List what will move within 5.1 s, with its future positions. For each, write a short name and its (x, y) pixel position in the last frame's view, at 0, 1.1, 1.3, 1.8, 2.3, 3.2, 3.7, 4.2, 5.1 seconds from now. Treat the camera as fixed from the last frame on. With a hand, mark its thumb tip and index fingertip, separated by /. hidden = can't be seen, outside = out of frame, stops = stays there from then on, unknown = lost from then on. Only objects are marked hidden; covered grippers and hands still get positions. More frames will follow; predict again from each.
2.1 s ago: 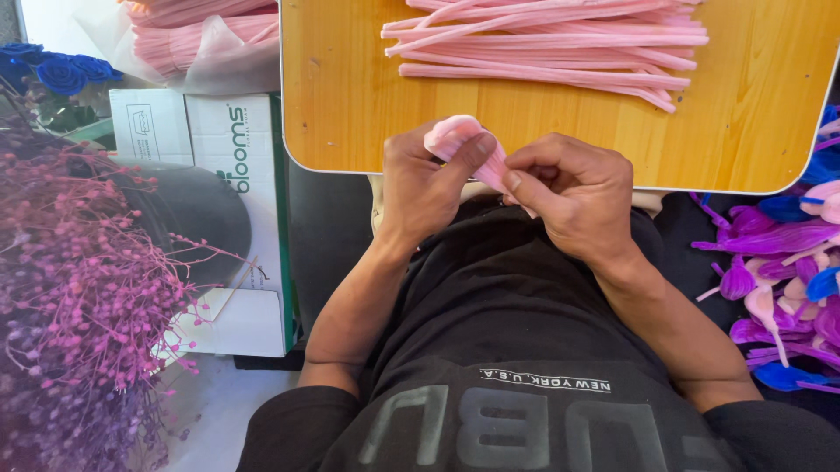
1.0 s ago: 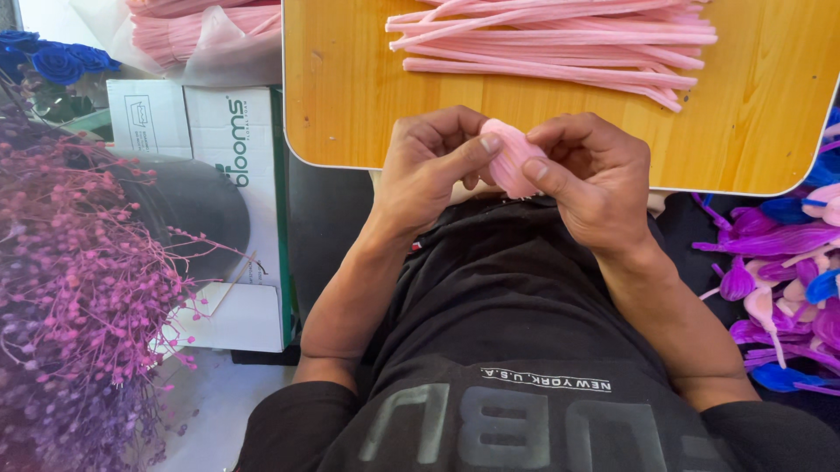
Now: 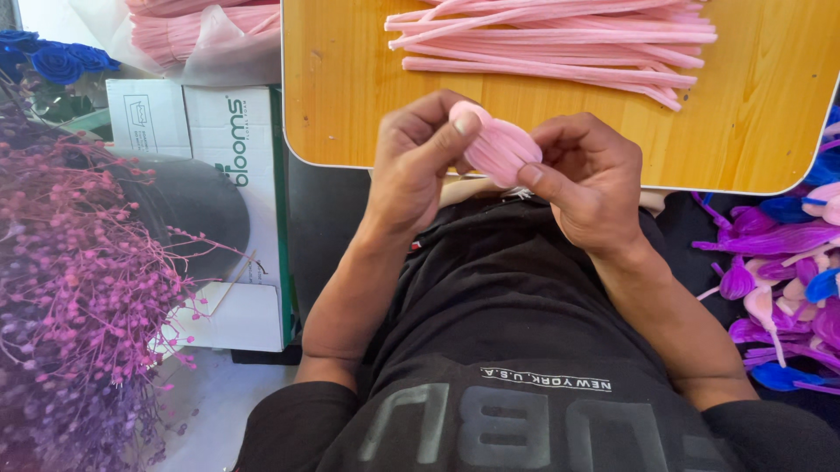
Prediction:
pink pipe-cleaner petal: (499, 147) (474, 127) (476, 129) (482, 130) (474, 132) (537, 139) (508, 161) (522, 164) (510, 174)
left hand: (477, 115)/(484, 123) (499, 116)/(484, 127) (515, 142)/(497, 141) (511, 153)/(494, 160) (523, 142)/(521, 144) (518, 179)/(497, 201) (519, 173)/(519, 192) (535, 193)/(524, 217) (526, 206)/(519, 231)
right hand: (519, 166)/(535, 136) (512, 166)/(521, 149) (510, 165)/(524, 153) (501, 177)/(509, 171) (521, 137)/(522, 139) (512, 126)/(489, 129) (512, 121)/(483, 129) (521, 120)/(490, 140) (526, 101)/(484, 156)

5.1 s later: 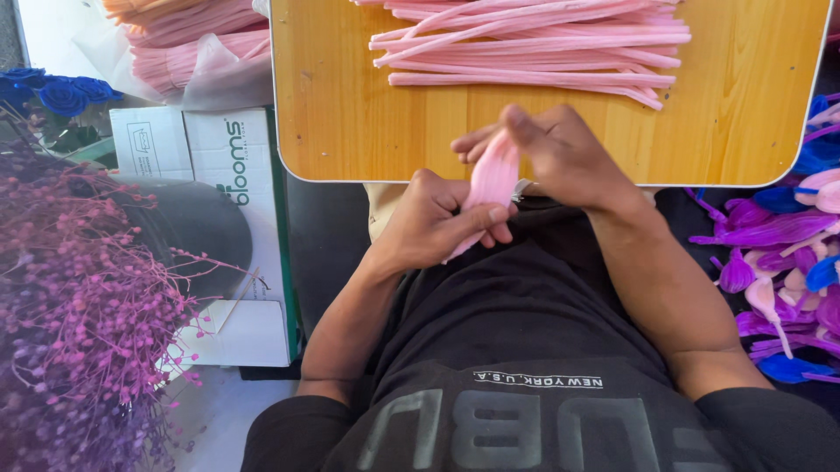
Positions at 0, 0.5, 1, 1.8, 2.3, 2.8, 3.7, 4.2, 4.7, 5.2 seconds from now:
pink pipe-cleaner petal: (493, 181) (492, 186) (486, 178) (509, 161) (508, 167) (508, 167) (514, 171) (513, 167) (520, 150) (529, 174)
left hand: (510, 212)/(506, 236) (514, 211)/(513, 229) (503, 211)/(504, 231) (515, 201)/(512, 228) (518, 203)/(514, 232) (518, 206)/(514, 235) (526, 218)/(524, 251) (517, 206)/(521, 245) (517, 199)/(525, 233) (529, 222)/(541, 237)
right hand: (504, 111)/(469, 165) (474, 174)/(464, 166) (490, 85)/(457, 155) (494, 115)/(484, 137) (490, 122)/(484, 149) (488, 125)/(482, 149) (511, 108)/(484, 156) (515, 103)/(489, 158) (497, 155)/(456, 174) (522, 118)/(486, 174)

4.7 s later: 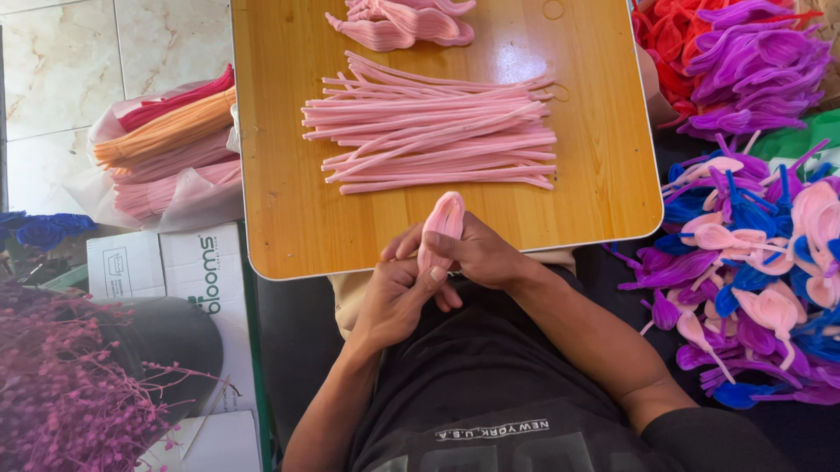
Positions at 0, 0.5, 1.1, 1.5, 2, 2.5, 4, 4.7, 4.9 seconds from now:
pink pipe-cleaner petal: (441, 233) (450, 250) (441, 252) (428, 241) (443, 242) (442, 246) (448, 258) (441, 257) (431, 264)
left hand: (446, 271)/(460, 298) (457, 287)/(472, 299) (455, 292)/(462, 308) (435, 280)/(449, 288) (453, 281)/(465, 295) (452, 277)/(465, 296) (458, 280)/(465, 304) (453, 280)/(455, 299) (448, 271)/(448, 282)
right hand: (421, 239)/(395, 257) (436, 210)/(419, 254) (418, 218)/(419, 241) (474, 183)/(436, 226) (417, 254)/(405, 259) (411, 259)/(405, 269) (426, 234)/(420, 252) (443, 220)/(437, 250) (420, 245)/(407, 238)

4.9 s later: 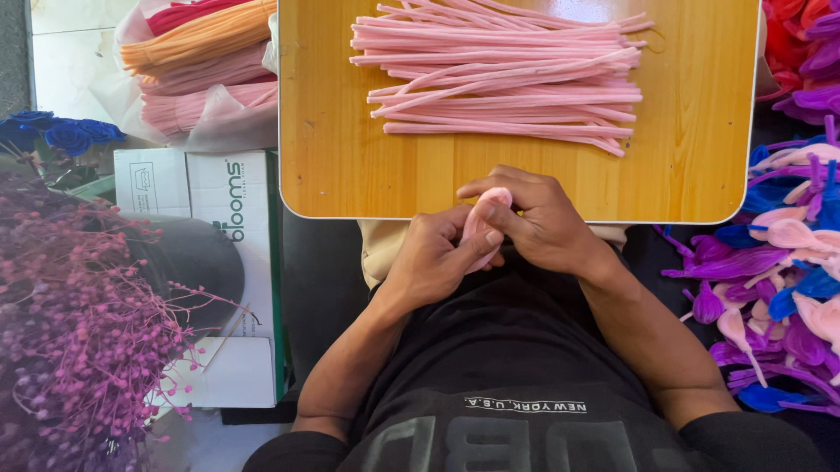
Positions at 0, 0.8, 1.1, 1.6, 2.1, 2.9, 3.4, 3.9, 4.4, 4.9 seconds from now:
pink pipe-cleaner petal: (483, 226) (480, 248) (476, 259) (476, 255) (483, 252) (496, 222) (488, 187) hidden hidden hidden
left hand: (502, 235)/(498, 248) (504, 226)/(500, 250) (510, 237)/(498, 254) (511, 234)/(494, 253) (511, 231)/(497, 259) (505, 248)/(510, 272) (456, 212)/(461, 228) (434, 199)/(443, 207) (511, 339)/(565, 293) (552, 410)/(633, 358)
right hand: (475, 202)/(459, 193) (474, 215)/(470, 211) (470, 213)/(467, 213) (471, 212)/(470, 212) (476, 202)/(444, 209) (491, 198)/(467, 213) (517, 144)/(513, 157) outside/(593, 6) (485, 152)/(493, 88) (483, 134)/(500, 34)

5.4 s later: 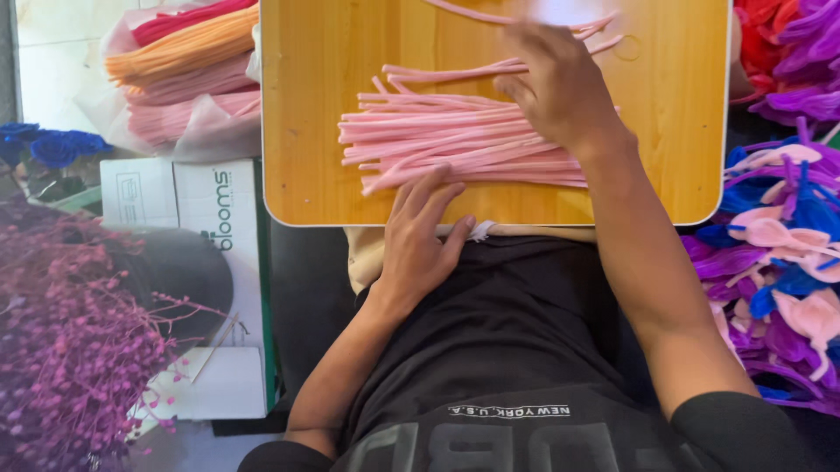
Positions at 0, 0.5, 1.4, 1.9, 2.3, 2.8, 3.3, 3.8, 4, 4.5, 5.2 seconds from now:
small bunch of pink pipe cleaners: (509, 50) (515, 35) (418, 205) (412, 209) (450, 194) (449, 195) (439, 175) (438, 186) (444, 186) (445, 187) (453, 179)
left hand: (469, 214)/(462, 186) (493, 211)/(489, 164) (407, 197)/(431, 198) (412, 199)/(425, 198) (471, 209)/(463, 204) (447, 186)/(444, 193) (461, 187)/(458, 188) (404, 153)/(405, 157) (387, 130)/(389, 136) (430, 159)/(438, 150) (439, 169)/(447, 154)
right hand: (501, 82)/(504, 33) (541, 57)/(544, 54) (467, 243)/(455, 239) (467, 246)/(460, 223) (479, 215)/(471, 217) (510, 191)/(493, 182) (475, 217)/(470, 207) (477, 231)/(477, 236) (488, 231)/(487, 236) (488, 219)/(486, 230) (488, 215)/(480, 222)

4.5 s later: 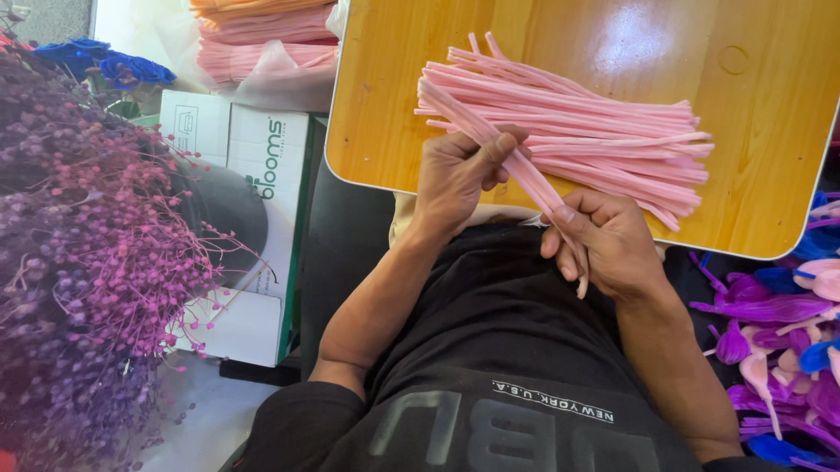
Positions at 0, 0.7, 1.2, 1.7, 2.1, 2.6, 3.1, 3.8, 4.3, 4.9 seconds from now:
small bunch of pink pipe cleaners: (520, 168) (532, 161) (517, 153) (514, 143) (522, 147) (522, 150) (525, 149) (533, 138) (514, 128) (541, 166)
left hand: (515, 135)/(522, 128) (525, 146)/(534, 133) (532, 148)/(533, 162) (527, 138)/(531, 146) (532, 137)/(531, 155) (541, 141)/(539, 156) (537, 140)/(542, 140) (548, 143)/(548, 151) (529, 117)/(532, 129) (543, 187)/(529, 202)
right hand: (556, 210)/(550, 221) (557, 205)/(546, 211) (555, 189)/(546, 195) (556, 188)/(555, 195) (535, 199)/(523, 201) (536, 217)/(524, 206) (546, 195)/(525, 187) (538, 194)/(523, 191) (531, 224)/(511, 216) (528, 175)/(521, 143)

